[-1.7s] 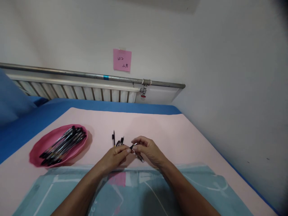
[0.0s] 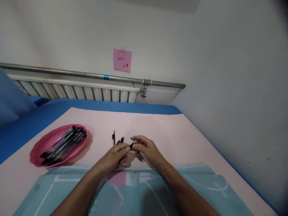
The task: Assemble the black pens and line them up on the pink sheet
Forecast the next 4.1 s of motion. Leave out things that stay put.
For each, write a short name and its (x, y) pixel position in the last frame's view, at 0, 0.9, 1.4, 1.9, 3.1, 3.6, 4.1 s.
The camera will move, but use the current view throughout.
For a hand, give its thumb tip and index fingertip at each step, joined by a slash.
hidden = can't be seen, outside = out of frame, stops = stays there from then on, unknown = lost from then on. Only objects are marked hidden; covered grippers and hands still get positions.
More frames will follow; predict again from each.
black pen: (130, 146) (131, 146) (131, 147) (129, 145) (129, 148) (128, 150) (129, 153)
clear and black pen cap: (140, 158) (140, 158) (140, 158) (140, 158) (136, 141) (134, 146) (135, 151)
left hand: (131, 146)/(133, 152) (130, 146)/(131, 153) (131, 148)/(134, 153) (128, 148)/(129, 145) (131, 150)/(133, 152) (129, 152)/(132, 153) (131, 156)/(129, 161)
right hand: (134, 144)/(132, 142) (135, 143)/(132, 141) (135, 141)/(135, 145) (133, 139)/(135, 144) (138, 140)/(138, 138) (136, 144)/(135, 145) (133, 154)/(135, 158)

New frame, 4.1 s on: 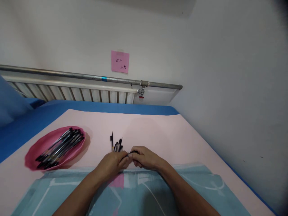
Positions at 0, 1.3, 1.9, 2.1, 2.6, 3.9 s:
black pen: (127, 155) (128, 156) (127, 155) (126, 153) (75, 131) hidden
clear and black pen cap: (132, 152) (132, 153) (132, 152) (131, 150) (79, 127) hidden
clear pen barrel with black grip: (120, 143) (120, 143) (120, 143) (120, 143) (120, 143) (119, 150)
left hand: (129, 158)/(127, 163) (129, 158)/(126, 163) (129, 156)/(127, 160) (126, 155)/(125, 158) (75, 133)/(74, 135) (119, 145)/(117, 148)
right hand: (131, 156)/(133, 159) (130, 156)/(132, 159) (130, 155)/(131, 157) (128, 152)/(129, 154) (130, 150)/(131, 151) (124, 153)/(122, 152)

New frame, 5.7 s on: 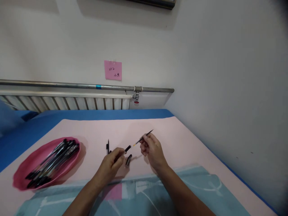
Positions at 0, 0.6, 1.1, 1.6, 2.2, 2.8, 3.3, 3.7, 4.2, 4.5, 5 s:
clear pen barrel with black grip: (125, 151) (126, 152) (128, 153) (115, 147) (98, 148) (119, 156) (119, 158) (118, 159) stops
thin black ink refill: (142, 139) (144, 138) (139, 141) (122, 139) (111, 138) (126, 153) hidden hidden hidden hidden hidden
small silver pen tip: hidden hidden hidden hidden (114, 167) (128, 152) (128, 155) stops
left hand: (124, 156)/(126, 155) (124, 157)/(126, 157) (126, 157)/(128, 159) (117, 148)/(119, 144) (110, 144)/(113, 143) (122, 157)/(126, 157) (122, 159)/(126, 159) (124, 161)/(125, 161) (123, 160)/(122, 166) stops
right hand: (144, 135)/(144, 139) (147, 135)/(146, 138) (137, 142)/(137, 146) (132, 148)/(130, 150) (114, 167)/(114, 168) (129, 152)/(128, 151) (130, 153)/(129, 152) (129, 157)/(127, 157) stops

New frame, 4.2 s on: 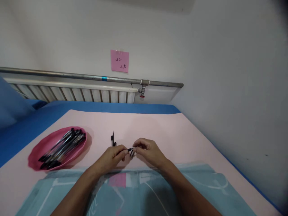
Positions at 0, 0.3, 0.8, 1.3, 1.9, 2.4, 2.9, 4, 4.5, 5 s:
clear pen barrel with black grip: (128, 150) (127, 150) (129, 151) (128, 152) (128, 153) (129, 152) (129, 151) (128, 151) (128, 149) (124, 144)
small silver pen tip: (134, 148) (133, 148) (134, 148) (134, 149) (133, 150) (135, 148) (134, 148) (133, 146) (132, 146) (128, 140)
left hand: (128, 152)/(127, 157) (128, 152)/(127, 155) (128, 152)/(127, 157) (129, 154)/(127, 159) (129, 156)/(129, 156) (131, 153)/(128, 160) (130, 155)/(129, 157) (131, 154)/(131, 158) (129, 152)/(133, 152) (126, 145)/(128, 148)
right hand: (135, 149)/(133, 148) (135, 149)/(133, 148) (136, 150)/(134, 149) (136, 150)/(135, 149) (133, 149)/(134, 152) (133, 150)/(132, 147) (133, 149)/(132, 147) (131, 147)/(129, 147) (131, 144)/(131, 147) (134, 157)/(130, 158)

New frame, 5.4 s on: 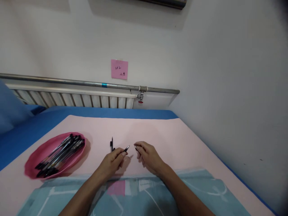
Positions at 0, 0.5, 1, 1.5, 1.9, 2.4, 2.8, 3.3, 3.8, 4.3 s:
clear pen barrel with black grip: (125, 151) (128, 155) (127, 155) (127, 156) (126, 155) (110, 140) (65, 142) hidden hidden hidden
clear and black pen cap: (137, 149) (136, 149) (134, 148) (134, 150) (133, 149) (114, 136) hidden hidden hidden hidden
clear pen barrel with black grip: (111, 146) (111, 146) (111, 146) (111, 146) (111, 146) (111, 146) (111, 146) (111, 146) (109, 158) (122, 157)
thin black ink refill: (112, 144) (112, 144) (112, 144) (112, 144) (112, 144) (112, 144) (112, 144) (112, 144) (113, 144) (126, 151)
small silver pen tip: (128, 147) (132, 152) hidden hidden hidden hidden hidden hidden hidden hidden
left hand: (126, 151)/(127, 157) (128, 156)/(129, 162) (128, 160)/(131, 162) (128, 158)/(130, 163) (127, 156)/(126, 164) (108, 142)/(111, 141) (66, 142)/(64, 143) (112, 144)/(110, 145) (112, 150)/(110, 151) (123, 158)/(121, 159)
right hand: (136, 146)/(133, 145) (137, 147)/(136, 147) (135, 148)/(134, 143) (131, 150)/(131, 154) (129, 150)/(130, 154) (129, 148)/(128, 150) (128, 151)/(128, 154) (128, 154)/(127, 155) (126, 156)/(126, 158) (127, 156)/(126, 159)

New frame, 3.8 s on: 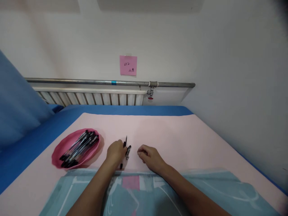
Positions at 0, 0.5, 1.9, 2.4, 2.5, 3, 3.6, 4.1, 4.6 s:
clear pen barrel with black grip: (123, 154) (136, 154) (141, 149) (143, 151) (143, 151) (143, 152) (137, 143) (137, 145) (145, 150)
thin black ink refill: (126, 141) (139, 148) (156, 139) (158, 139) (158, 139) (150, 145) (137, 139) (139, 140) (146, 146)
small silver pen tip: hidden hidden hidden hidden hidden hidden (143, 165) (144, 164) (150, 143)
left hand: (125, 147)/(123, 147) (137, 155)/(134, 156) (143, 150)/(140, 156) (144, 152)/(142, 158) (143, 152)/(141, 158) (143, 154)/(142, 159) (135, 143)/(137, 149) (135, 145)/(138, 151) (142, 151)/(142, 160)
right hand: (140, 153)/(139, 155) (140, 153)/(139, 155) (157, 134)/(156, 137) (160, 134)/(157, 137) (160, 134)/(157, 138) (145, 147)/(143, 146) (146, 153)/(144, 155) (147, 163)/(143, 165) (151, 140)/(150, 139)

